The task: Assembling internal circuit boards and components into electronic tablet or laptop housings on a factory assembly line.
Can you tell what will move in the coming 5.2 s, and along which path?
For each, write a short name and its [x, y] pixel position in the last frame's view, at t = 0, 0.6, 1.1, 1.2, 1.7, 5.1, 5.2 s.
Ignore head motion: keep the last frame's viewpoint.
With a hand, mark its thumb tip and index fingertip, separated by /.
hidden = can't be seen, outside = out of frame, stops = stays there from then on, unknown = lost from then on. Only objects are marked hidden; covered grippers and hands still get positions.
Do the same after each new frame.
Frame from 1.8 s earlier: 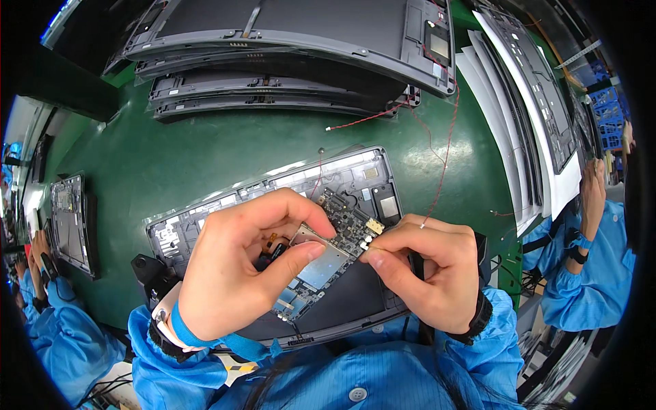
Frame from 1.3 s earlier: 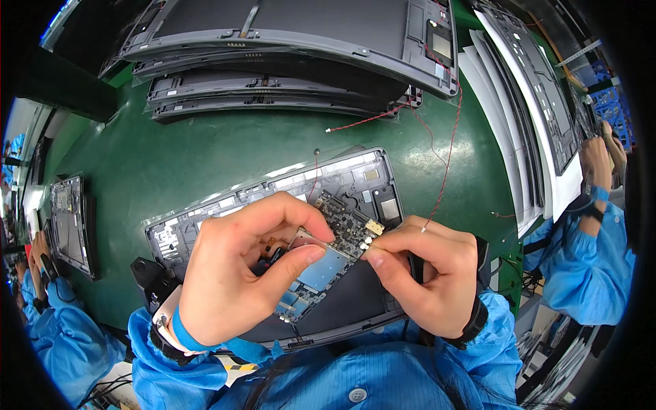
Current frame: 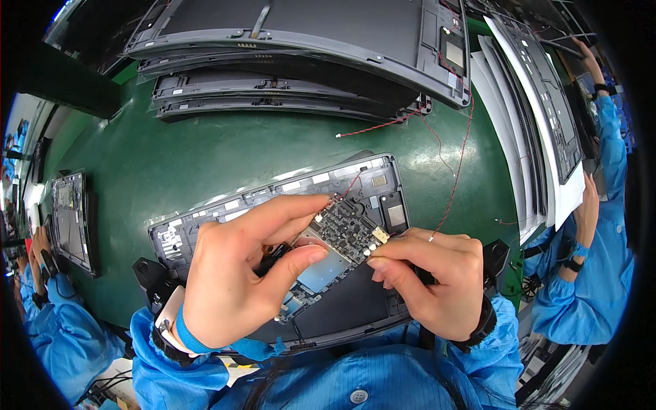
circuit board with metal shield: [326, 256] [307, 256] [292, 269] [294, 268] [289, 258] [60, 206] [60, 206]
circuit board with metal shield: hidden hidden hidden hidden hidden [258, 89] [245, 269]
gray tablet housing: hidden hidden hidden hidden hidden [420, 230] [340, 306]
left hand: [318, 253]/[316, 201] [226, 298]/[242, 254] [249, 292]/[261, 274] [250, 296]/[261, 277] [245, 266]/[258, 258] [111, 323]/[93, 302] [122, 347]/[99, 320]
right hand: [372, 270]/[373, 255] [386, 209]/[376, 205] [372, 204]/[364, 205] [372, 202]/[364, 205] [363, 205]/[355, 206] [527, 319]/[572, 283] [473, 334]/[466, 297]

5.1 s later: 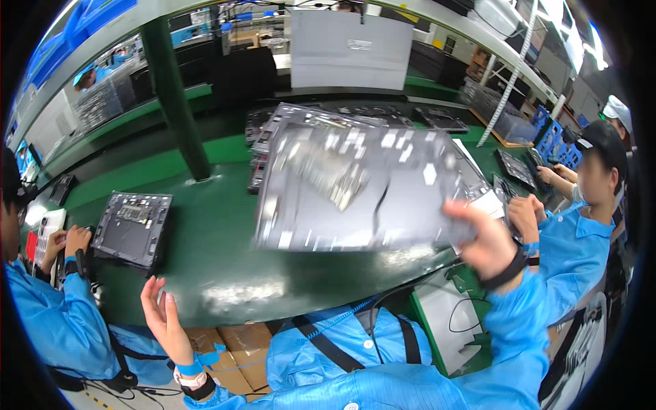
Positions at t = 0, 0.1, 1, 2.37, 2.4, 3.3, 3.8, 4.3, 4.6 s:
circuit board with metal shield: [326, 172] [304, 244] [282, 280] [317, 244] [319, 243] [334, 241] stops
gray tablet housing: [361, 190] [346, 251] [310, 277] stops
left hand: [167, 296]/[155, 278] [196, 291]/[185, 268] [281, 288]/[287, 262] [327, 236]/[320, 230] [329, 236]/[323, 230] [343, 249]/[342, 246] [340, 245]/[343, 239] [345, 251]/[344, 246] [345, 254]/[343, 247]
right hand: [445, 248]/[440, 209] [417, 264]/[409, 255] [381, 248]/[381, 243] [362, 249]/[360, 244] [360, 244]/[359, 238] [361, 251]/[357, 236] [362, 248]/[364, 239] [361, 260]/[357, 244] [357, 257]/[358, 242]

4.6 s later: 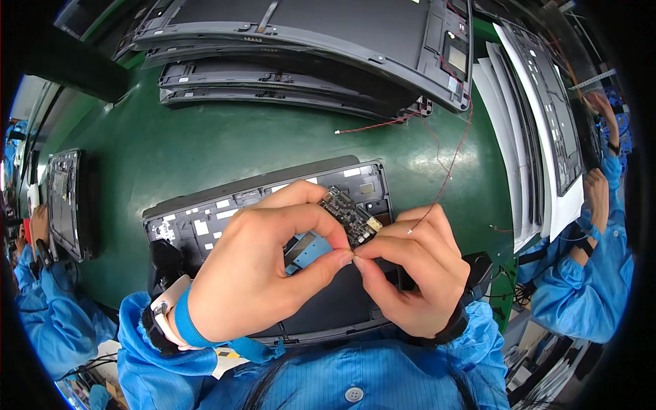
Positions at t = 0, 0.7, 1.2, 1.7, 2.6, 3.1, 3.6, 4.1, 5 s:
circuit board with metal shield: [326, 236] [326, 246] [323, 244] [326, 245] [306, 239] [308, 241] [323, 229] [320, 232] [329, 255]
left hand: [336, 266]/[333, 248] [323, 257]/[331, 246] [329, 243]/[330, 182] [314, 255]/[330, 187] [304, 232]/[321, 152] [313, 238]/[316, 228] [340, 274]/[342, 253] [333, 275]/[337, 262] [325, 263]/[335, 241]
right hand: [362, 261]/[369, 248] [371, 249]/[383, 237] [365, 246]/[382, 236] [382, 249]/[395, 231] [414, 291]/[401, 287] [426, 310]/[427, 286] [371, 275]/[370, 244] [364, 276]/[367, 262] [370, 263]/[377, 255]

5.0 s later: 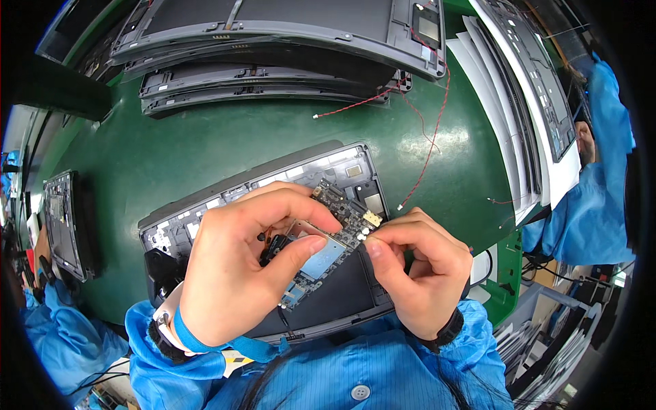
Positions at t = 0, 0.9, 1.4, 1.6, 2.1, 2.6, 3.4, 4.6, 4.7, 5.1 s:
circuit board with metal shield: [323, 244] [322, 248] [285, 241] [297, 233] [297, 234] [282, 224] [237, 224] [60, 161] [58, 172] [51, 190]
gray tablet housing: [272, 248] [272, 248] [272, 248] [272, 248] [272, 248] [272, 248] [275, 252] [70, 187] [68, 203] [50, 232]
left hand: [320, 252]/[327, 228] [308, 249]/[320, 176] [284, 261]/[294, 163] [228, 314]/[239, 278] [242, 291]/[251, 273] [229, 260]/[237, 254] [188, 223]/[180, 207] [131, 284]/[121, 280] stops
right hand: [367, 247]/[372, 238] [374, 244]/[377, 233] [331, 205]/[326, 195] [347, 190]/[340, 187] [342, 187]/[339, 193] [329, 187]/[330, 192] [380, 175]/[401, 167] [98, 121]/[101, 137] [87, 148]/[116, 156] [36, 225]/[31, 205]

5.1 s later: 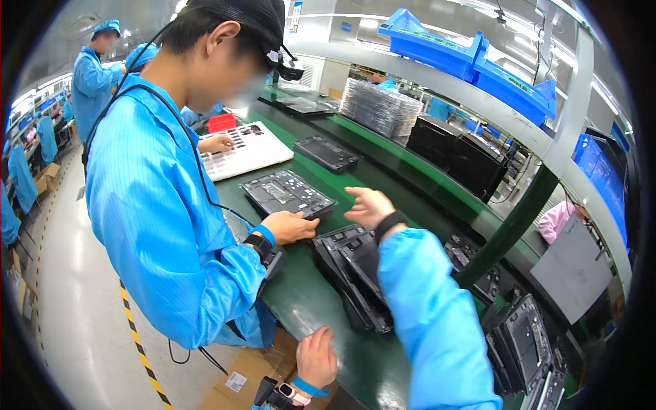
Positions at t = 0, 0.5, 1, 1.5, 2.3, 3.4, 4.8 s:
gray tablet housing: [288, 197] [289, 195] [411, 213] outside outside [425, 406] [425, 406]
circuit board with metal shield: [279, 192] [279, 187] [404, 202] outside outside [440, 389] [454, 383]
gray tablet housing: [472, 269] [472, 269] [472, 269] [472, 269] [472, 269] [426, 246] [539, 250]
left hand: [330, 350]/[333, 335] [324, 355]/[327, 338] [316, 348]/[318, 333] outside/[397, 402] outside [446, 397]/[456, 390] [447, 389]/[461, 378]
right hand: [341, 214]/[345, 195] [317, 204]/[314, 202] [462, 223]/[455, 220] outside outside [460, 270]/[464, 264] [560, 276]/[558, 273]

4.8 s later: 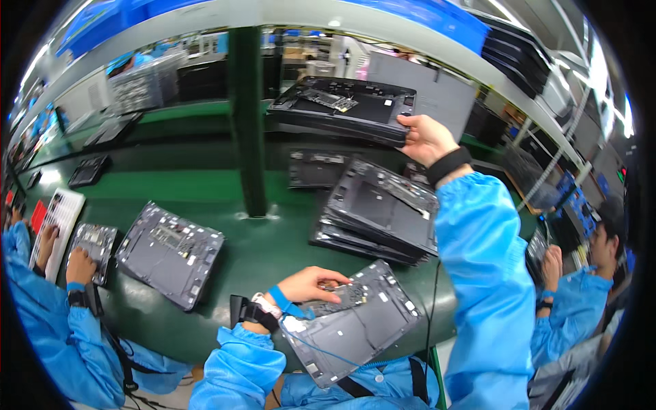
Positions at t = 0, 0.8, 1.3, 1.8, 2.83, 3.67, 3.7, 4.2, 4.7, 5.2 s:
gray tablet housing: [348, 323] [348, 323] [348, 323] [348, 323] [348, 323] [348, 323] [348, 323] [334, 320] [350, 320] [350, 320]
gray tablet housing: [343, 108] [398, 198] [399, 199] [405, 198] [396, 230] stops
gray tablet housing: [320, 169] [320, 169] [302, 174] [303, 153] [372, 205] [375, 194] stops
gray tablet housing: hidden [444, 178] [444, 178] [444, 178] [403, 184] [463, 149] [458, 150] [398, 175] [426, 204] [426, 204]
left hand: [340, 303]/[350, 282] [307, 223]/[309, 217] [283, 187]/[265, 193] [267, 156]/[270, 157] [325, 185]/[324, 190] [325, 322]/[323, 303] [342, 347]/[343, 330] [322, 377]/[334, 363] [324, 320]/[332, 305] [340, 315]/[344, 298]
right hand: [398, 119]/[395, 117] [446, 235]/[450, 233] [443, 240]/[442, 229] [442, 236]/[442, 227] [418, 196]/[428, 194] [503, 164]/[503, 168] [503, 162]/[501, 165] [456, 180]/[452, 195] [459, 293]/[456, 284] [391, 312]/[386, 304]

